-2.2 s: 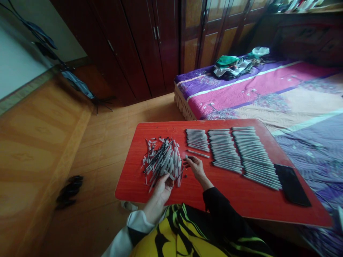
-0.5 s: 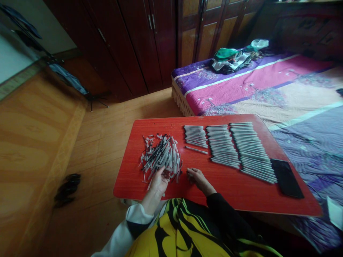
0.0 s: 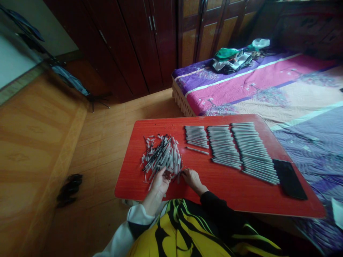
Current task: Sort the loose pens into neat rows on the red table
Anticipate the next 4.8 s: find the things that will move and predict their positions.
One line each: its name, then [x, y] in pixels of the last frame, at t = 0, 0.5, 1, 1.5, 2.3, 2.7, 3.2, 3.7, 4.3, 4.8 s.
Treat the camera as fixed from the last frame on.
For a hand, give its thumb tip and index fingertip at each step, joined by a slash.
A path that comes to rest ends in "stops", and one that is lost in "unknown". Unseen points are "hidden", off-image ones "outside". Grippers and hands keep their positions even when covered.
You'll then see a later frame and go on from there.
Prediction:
left hand: [166, 168]/[165, 168] [166, 167]/[166, 167] [167, 167]/[167, 166] [170, 167]/[169, 166] [173, 167]/[170, 167] stops
right hand: [183, 174]/[183, 175] [187, 175]/[185, 170] [182, 172]/[180, 172] [180, 175]/[178, 174] [181, 175]/[181, 181] stops

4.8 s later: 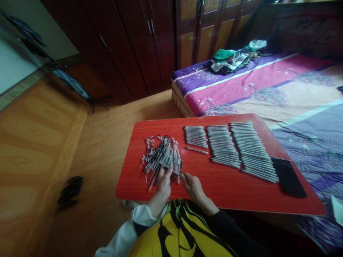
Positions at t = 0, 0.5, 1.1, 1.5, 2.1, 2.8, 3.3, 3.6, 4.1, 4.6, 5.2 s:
grey pen: [172, 171] [173, 172] [181, 175] [180, 174] [184, 177] [185, 177] [184, 176] [184, 179] [187, 178] [190, 161] [197, 147]
left hand: [173, 167]/[172, 167] [175, 168]/[173, 168] [182, 179]/[184, 175] [180, 178]/[183, 176] [183, 181]/[186, 179] [182, 182]/[186, 181] [181, 180]/[184, 179] [181, 182]/[185, 181] [182, 182]/[186, 181] [186, 172]/[186, 159] [173, 179]/[173, 171]
right hand: [182, 175]/[181, 181] [181, 175]/[181, 184] [192, 171]/[191, 168] [193, 172]/[191, 167] [195, 170]/[195, 168] [195, 168]/[196, 168] [192, 171]/[191, 169] [193, 175]/[193, 175] [195, 174]/[193, 176] [195, 163]/[195, 165] [202, 149]/[199, 150]

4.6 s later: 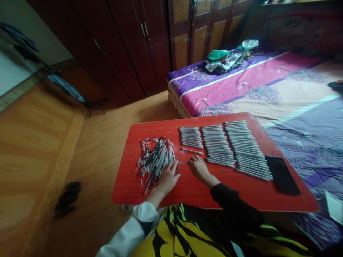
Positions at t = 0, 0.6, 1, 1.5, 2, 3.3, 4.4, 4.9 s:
grey pen: [183, 163] [192, 147] stops
grey pen: hidden hidden hidden hidden [168, 178] [180, 172] [183, 178] [180, 184]
left hand: [179, 174]/[179, 161] [167, 181]/[167, 173] [161, 171]/[160, 167] [153, 162]/[154, 160] [169, 183]/[170, 182] [179, 181]/[180, 182] [183, 178]/[184, 181] [184, 175]/[185, 178]
right hand: [190, 164]/[189, 166] [196, 150]/[194, 151] [196, 150]/[194, 151] [182, 175]/[181, 178] unknown

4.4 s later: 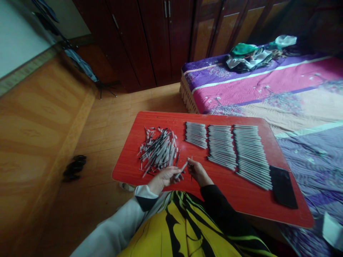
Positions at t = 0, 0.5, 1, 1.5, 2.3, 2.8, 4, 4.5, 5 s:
grey pen: [182, 170] [178, 174] [179, 168] [178, 167] [165, 158] [165, 158] [156, 166] [151, 171] [150, 176]
thin dark pen refill: [192, 168] [189, 167] [188, 169] [189, 164] [189, 162] [183, 160] hidden hidden hidden
left hand: [182, 170]/[182, 173] [184, 167]/[184, 170] [181, 166]/[180, 173] [180, 166]/[181, 171] [163, 152]/[166, 153] [164, 156]/[164, 156] [158, 166]/[159, 166] [150, 171]/[151, 171] [148, 175]/[148, 175]
right hand: [187, 158]/[189, 164] [185, 157]/[186, 163] [183, 159]/[185, 165] [186, 158]/[187, 162] [195, 156]/[189, 162] [194, 158]/[187, 162] [179, 163]/[177, 163] [174, 165]/[174, 166] [164, 170]/[163, 169]

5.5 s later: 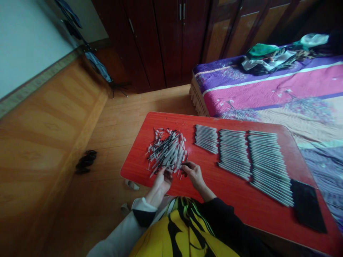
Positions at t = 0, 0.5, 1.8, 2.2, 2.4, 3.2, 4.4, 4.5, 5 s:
grey pen: [167, 169] [181, 165] [182, 165] [181, 165] [181, 164] [181, 165] stops
left hand: [166, 167]/[167, 168] [178, 162]/[180, 163] [178, 162]/[181, 164] [177, 161]/[180, 163] [178, 161]/[180, 163] [178, 161]/[178, 162] [175, 160]/[176, 160] stops
right hand: [183, 165]/[180, 165] [193, 168]/[193, 166] [194, 167]/[193, 164] [192, 167]/[191, 165] [192, 167]/[191, 165] [193, 166]/[191, 176] [188, 169]/[189, 173] stops

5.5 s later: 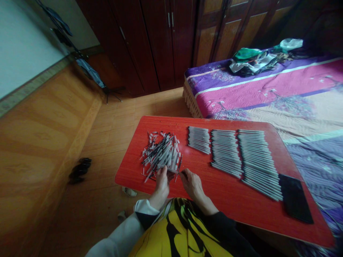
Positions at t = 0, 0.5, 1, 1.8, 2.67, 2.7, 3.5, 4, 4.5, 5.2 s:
grey pen: [172, 170] [172, 171] [171, 172] [162, 171] [176, 174] [176, 174] [178, 176] [185, 177] [222, 174] [225, 173]
left hand: [168, 165]/[168, 165] [168, 165]/[168, 164] [167, 165]/[168, 165] [167, 170]/[166, 174] [176, 177]/[178, 176] [176, 177]/[178, 176] [178, 179]/[181, 179] [183, 180]/[184, 173] [177, 179]/[178, 174] [170, 168]/[172, 167]
right hand: [181, 173]/[181, 176] [182, 172]/[181, 180] [179, 172]/[180, 182] [175, 169]/[177, 167] [183, 168]/[183, 169] [182, 168]/[182, 169] [185, 174]/[185, 176] [193, 175]/[193, 176] [235, 180]/[236, 180] [223, 182]/[224, 183]

